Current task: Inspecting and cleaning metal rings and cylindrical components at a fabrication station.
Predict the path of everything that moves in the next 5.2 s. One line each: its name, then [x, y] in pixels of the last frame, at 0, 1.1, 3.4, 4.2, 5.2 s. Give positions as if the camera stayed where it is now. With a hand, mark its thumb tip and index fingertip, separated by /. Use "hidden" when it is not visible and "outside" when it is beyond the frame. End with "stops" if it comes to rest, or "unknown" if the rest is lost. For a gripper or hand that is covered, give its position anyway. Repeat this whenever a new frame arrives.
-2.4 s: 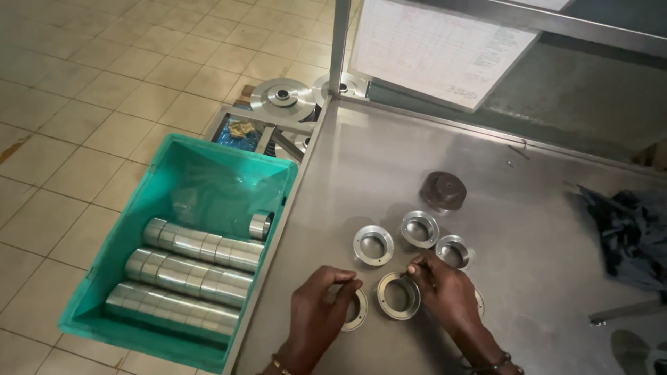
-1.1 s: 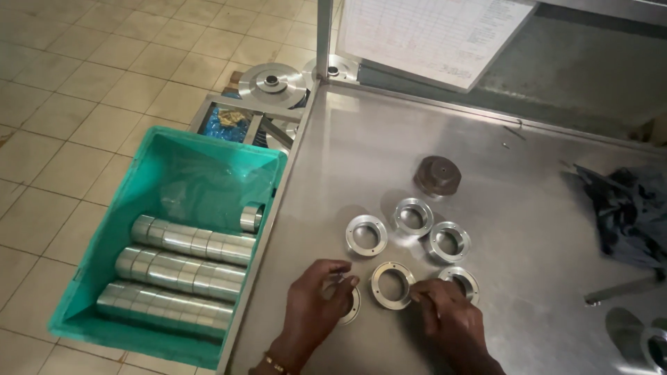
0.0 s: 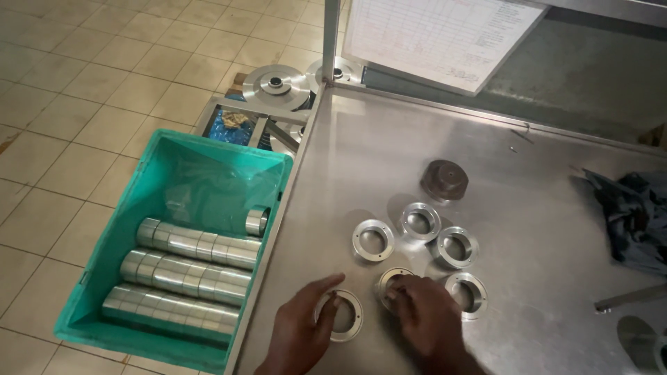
metal ring with small holes: [396, 289] [398, 289] [234, 210] [230, 205] [230, 205]
metal ring with small holes: [464, 295] [464, 295] hidden [481, 282] [428, 232]
shiny metal ring: [455, 247] [455, 247] [455, 247] [455, 247] [457, 218]
left hand: [335, 302]/[338, 277] [341, 288]/[334, 276] [364, 288]/[348, 280] [345, 298]/[346, 281] [327, 280]/[336, 268]
right hand: [398, 296]/[396, 286] [406, 328]/[413, 298] [251, 226]/[236, 215] [482, 302]/[490, 272] [460, 230]/[456, 208]

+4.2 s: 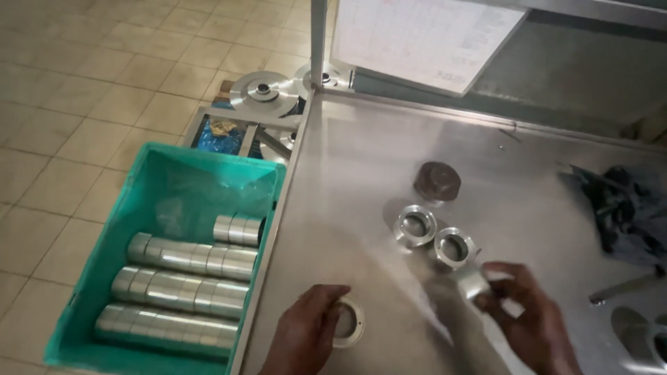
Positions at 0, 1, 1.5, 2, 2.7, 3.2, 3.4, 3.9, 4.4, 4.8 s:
metal ring with small holes: [344, 323] hidden hidden hidden [334, 303] [336, 300] [337, 299] [338, 296] [385, 307] [407, 320]
metal ring with small holes: [472, 282] [416, 234] [196, 209] [189, 212] stops
shiny metal ring: [453, 247] [446, 219] [326, 216] [204, 214] stops
shiny metal ring: [415, 226] [415, 226] [415, 226] [415, 226] [376, 202] [166, 183] [179, 198] [175, 209] stops
slim steel thread gauge: hidden hidden hidden hidden [335, 282] [350, 283] [355, 283] [368, 284] [429, 294] [442, 307]
left hand: [339, 307]/[339, 290] [320, 291]/[329, 278] unknown
right hand: [474, 302]/[480, 271] [449, 231]/[444, 209] [203, 201]/[185, 197] [247, 222]/[230, 206] [383, 222]/[387, 203] [179, 188]/[173, 192] [188, 196]/[182, 201] [360, 248]/[360, 247] [427, 303]/[424, 284] [449, 310]/[443, 297]

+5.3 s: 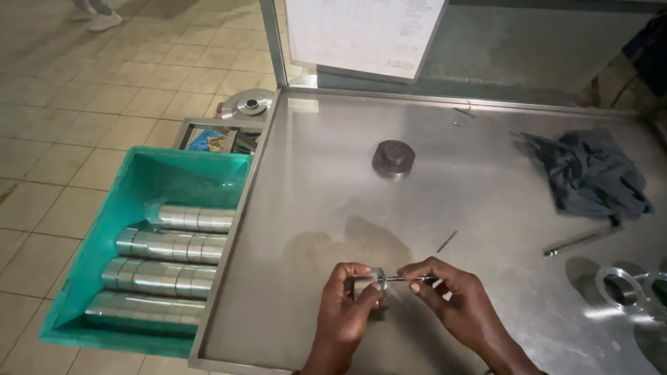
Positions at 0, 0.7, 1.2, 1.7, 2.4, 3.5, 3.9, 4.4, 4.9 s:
metal ring with small holes: [373, 289] [376, 298] [380, 303] [382, 304] [381, 301] [381, 304] stops
slim steel thread gauge: [410, 278] [421, 282] [413, 291] [413, 292] [418, 294] [412, 297] [424, 293] [421, 294] [423, 298]
left hand: [378, 288]/[370, 273] [364, 285]/[362, 276] [371, 286]/[368, 281] [377, 287]/[373, 281] [378, 286]/[374, 281] [383, 291]/[377, 286] [376, 289]/[372, 282] [378, 289]/[374, 283] [383, 291]/[377, 286]
right hand: [412, 285]/[407, 278] [427, 282]/[428, 275] [421, 292]/[420, 283] [421, 291]/[429, 288] [420, 299]/[424, 286] [422, 299]/[427, 294] [429, 298]/[429, 289] [425, 300]/[421, 289] [426, 304]/[430, 289]

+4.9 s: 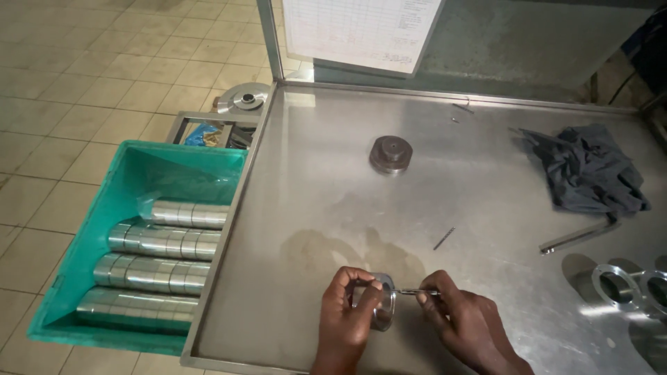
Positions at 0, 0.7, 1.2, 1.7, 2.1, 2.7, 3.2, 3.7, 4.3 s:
right hand: [422, 299]/[426, 284] [417, 297]/[424, 298] [420, 301]/[422, 291] [424, 296]/[429, 295] [425, 306]/[429, 298] [422, 301]/[429, 288] [419, 304]/[425, 285] [422, 305]/[425, 288] [421, 299]/[426, 292]

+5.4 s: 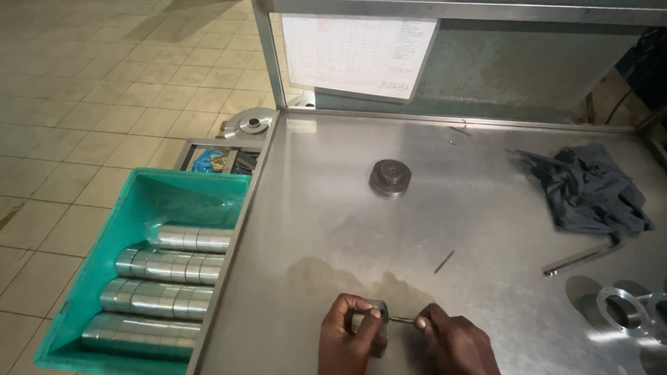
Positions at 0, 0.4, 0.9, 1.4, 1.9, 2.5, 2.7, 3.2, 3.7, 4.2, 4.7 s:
slim steel thread gauge: [407, 321] [410, 323] [408, 323] [407, 322] [407, 321] [409, 320] [408, 321] [409, 324] [406, 327] [404, 328] [414, 333]
left hand: [376, 313]/[368, 311] [377, 312]/[369, 311] [376, 311]/[368, 311] [376, 312]/[367, 310] [376, 312]/[367, 311] [377, 312]/[369, 309] [377, 312]/[370, 309] [376, 314]/[369, 311] [389, 324]/[379, 319] [395, 336]/[384, 328] [399, 347]/[392, 337]
right hand: [419, 322]/[424, 318] [415, 329]/[419, 313] [417, 327]/[420, 312] [419, 323]/[422, 319] [422, 320]/[425, 321] [417, 323]/[422, 310] [421, 321]/[425, 318] [417, 331]/[419, 313] [415, 331]/[422, 325] [413, 331]/[413, 329] [424, 328]/[431, 352]

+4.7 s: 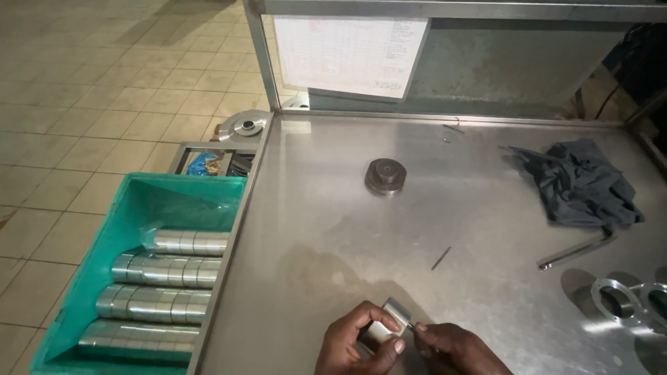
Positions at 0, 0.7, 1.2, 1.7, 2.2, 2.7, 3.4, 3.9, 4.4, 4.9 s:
metal ring with small holes: [387, 323] [386, 321] [382, 327] [379, 327] [380, 326] [378, 325] [375, 324] stops
left hand: [398, 342]/[391, 332] [401, 335]/[391, 329] [387, 323]/[379, 319] [383, 319]/[374, 314] [380, 316]/[371, 312] [380, 314]/[371, 313] stops
right hand: [423, 323]/[431, 347] [409, 333]/[410, 326] [413, 334]/[412, 313] [418, 326]/[416, 320] [422, 325]/[416, 317] stops

